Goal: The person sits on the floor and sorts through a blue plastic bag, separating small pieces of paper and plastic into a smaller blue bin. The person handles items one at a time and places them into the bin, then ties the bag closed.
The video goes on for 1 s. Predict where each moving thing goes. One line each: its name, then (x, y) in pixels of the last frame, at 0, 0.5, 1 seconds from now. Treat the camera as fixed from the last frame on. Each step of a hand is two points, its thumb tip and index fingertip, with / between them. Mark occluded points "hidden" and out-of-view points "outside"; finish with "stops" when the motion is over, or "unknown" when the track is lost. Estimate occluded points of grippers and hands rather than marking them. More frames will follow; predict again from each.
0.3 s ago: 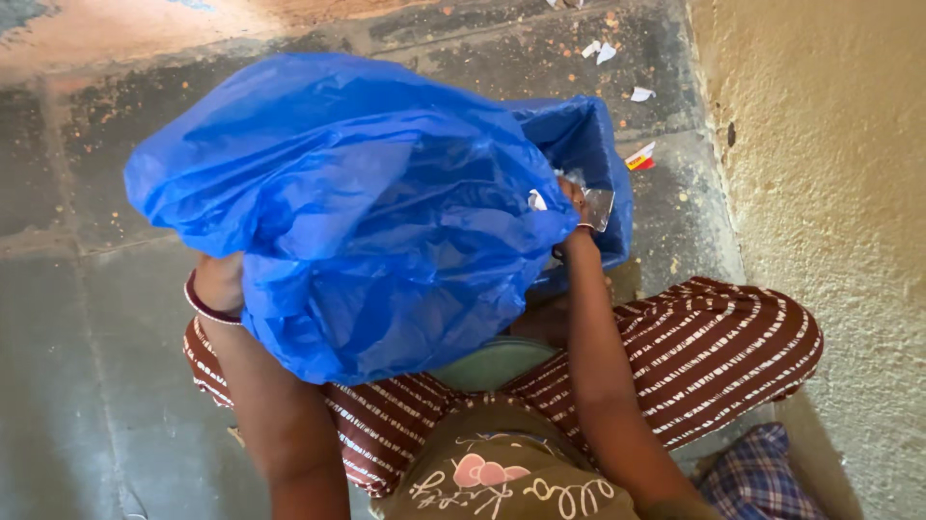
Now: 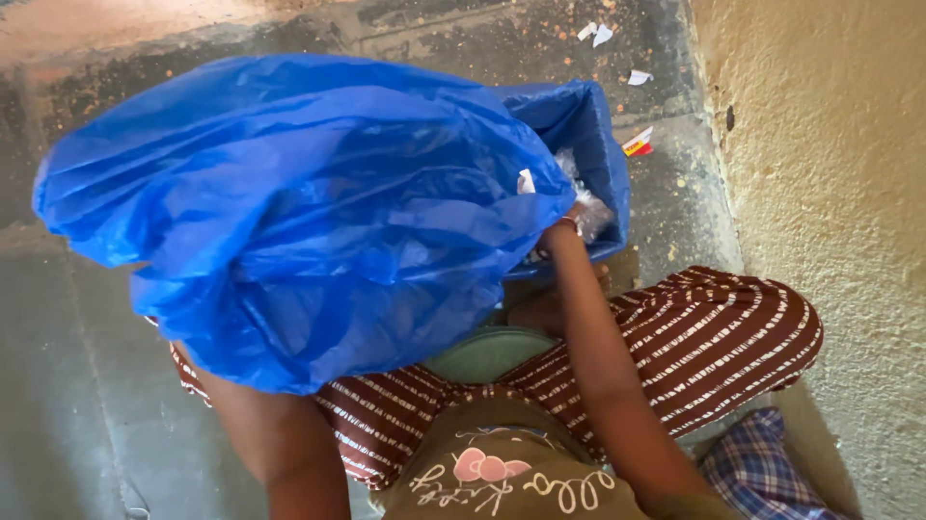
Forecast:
large blue plastic bag: (307, 217) (307, 244) (343, 202)
left hand: (257, 228)/(262, 182) (209, 224)/(226, 184) (166, 214)/(180, 181)
right hand: (530, 214)/(528, 196) (497, 207)/(491, 185) (537, 163)/(535, 149)

